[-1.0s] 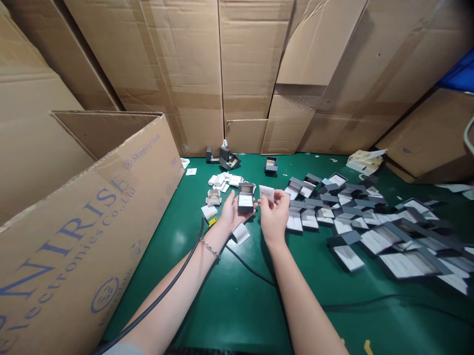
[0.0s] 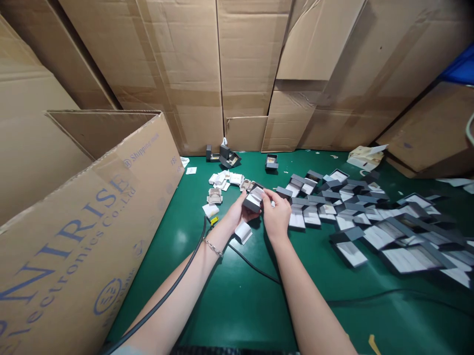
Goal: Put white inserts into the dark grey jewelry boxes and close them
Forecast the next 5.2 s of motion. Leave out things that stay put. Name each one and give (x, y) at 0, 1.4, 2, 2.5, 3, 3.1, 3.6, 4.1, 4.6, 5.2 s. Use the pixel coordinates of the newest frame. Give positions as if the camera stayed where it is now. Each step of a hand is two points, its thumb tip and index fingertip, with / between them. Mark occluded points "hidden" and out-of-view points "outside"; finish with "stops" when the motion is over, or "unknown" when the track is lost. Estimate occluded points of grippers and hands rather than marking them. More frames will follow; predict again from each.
dark grey jewelry box: (254, 198) (260, 204) (261, 203) (258, 204) (259, 203) (259, 203) (259, 204) (257, 206) (258, 206) (278, 207)
left hand: (245, 191)/(259, 196) (253, 198)/(259, 190) (254, 198)/(262, 192) (255, 197)/(263, 194) (255, 196)/(264, 194) (255, 196)/(263, 196) (254, 197)/(262, 198) (251, 197)/(261, 201) (251, 197)/(261, 201) (246, 193)/(260, 200)
right hand: (264, 194)/(260, 193) (266, 195)/(265, 192) (267, 195)/(268, 195) (263, 198)/(264, 193) (261, 195)/(263, 191) (261, 194)/(263, 192) (262, 194)/(264, 193) (260, 194)/(259, 192) (263, 194)/(265, 191) (290, 205)/(284, 186)

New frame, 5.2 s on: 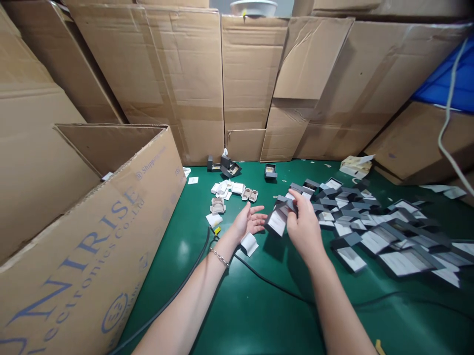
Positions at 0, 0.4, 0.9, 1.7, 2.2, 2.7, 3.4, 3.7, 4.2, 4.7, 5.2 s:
dark grey jewelry box: (281, 215) (321, 246) stops
dark grey jewelry box: (271, 173) (271, 173) (271, 173) (246, 197) (246, 202) (246, 204) (244, 203) (250, 203) (253, 206) stops
white lid insert: (250, 244) (250, 244) (250, 244) (250, 244) (244, 243) (244, 241) (261, 204) (256, 206) (264, 206) (254, 215) (255, 215)
left hand: (249, 202)/(263, 209) (254, 204)/(263, 209) (257, 208)/(263, 209) (233, 196)/(246, 195) (239, 199)/(244, 198) (241, 199)/(250, 199) (242, 200)/(247, 198) (256, 208)/(255, 199) (258, 208)/(258, 201) (248, 201)/(255, 203) (249, 201)/(256, 204)
right hand: (293, 213)/(285, 195) (328, 239)/(320, 219) (274, 190)/(271, 179) (247, 211)/(242, 210) (246, 256)/(251, 238) (251, 245)/(249, 235) (268, 207)/(261, 205) (261, 211)/(255, 202) (259, 206)/(259, 208) (262, 220)/(250, 216) (257, 217)/(250, 215)

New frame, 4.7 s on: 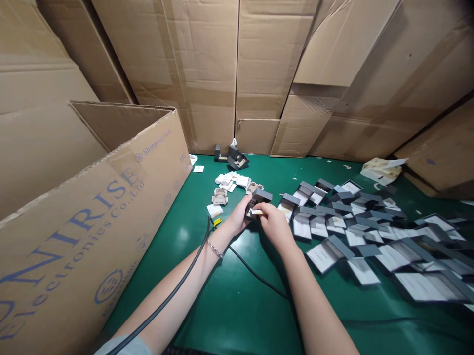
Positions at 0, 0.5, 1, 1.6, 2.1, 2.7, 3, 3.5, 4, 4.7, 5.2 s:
left hand: (252, 195)/(258, 199) (252, 195)/(260, 199) (254, 200)/(261, 196) (258, 220)/(266, 198) (262, 209)/(262, 196) (259, 214)/(263, 199) stops
right hand: (264, 217)/(252, 211) (259, 213)/(252, 210) (259, 214)/(252, 208) (263, 214)/(256, 205) (262, 214)/(253, 203) (262, 208)/(258, 201) (262, 211)/(255, 208) (263, 212)/(255, 212) (262, 212)/(255, 209) (260, 208)/(265, 199) (262, 208)/(265, 196)

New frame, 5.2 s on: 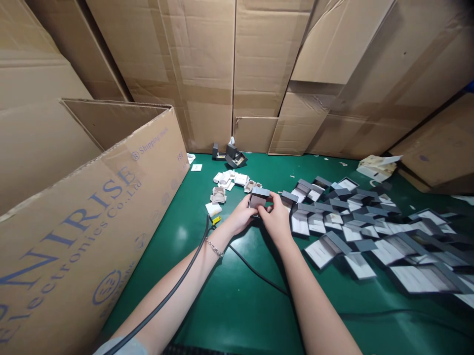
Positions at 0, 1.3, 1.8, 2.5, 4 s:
left hand: (260, 214)/(263, 195) (262, 210)/(268, 204) (261, 203)/(264, 203) (262, 203)/(264, 202) (262, 205)/(259, 206)
right hand: (260, 206)/(264, 194) (264, 204)/(261, 203) (262, 205)/(258, 201) (259, 209)/(259, 195) (258, 211)/(253, 201)

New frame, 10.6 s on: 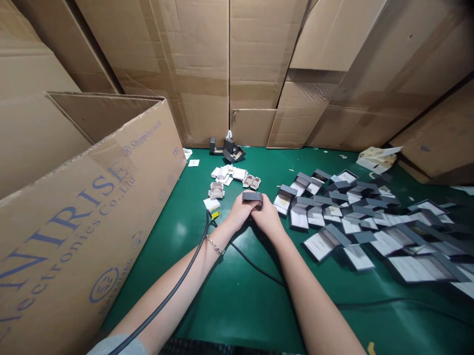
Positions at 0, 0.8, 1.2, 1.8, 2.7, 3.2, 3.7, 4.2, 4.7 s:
dark grey jewelry box: (252, 200) (259, 199) (260, 197) (257, 197) (259, 197) (260, 197) (254, 198) (262, 194) (269, 206)
whitish hinged inner box shell: (216, 190) (216, 190) (216, 190) (216, 190) (216, 190) (214, 187) (268, 193) (289, 188) (289, 188)
right hand: (253, 208)/(252, 198) (259, 203)/(257, 195) (260, 199)/(258, 194) (260, 198)/(257, 194) (222, 202)/(218, 204) (217, 192)/(214, 188) (254, 197)/(266, 187) (288, 191)/(289, 186) (283, 194)/(287, 186)

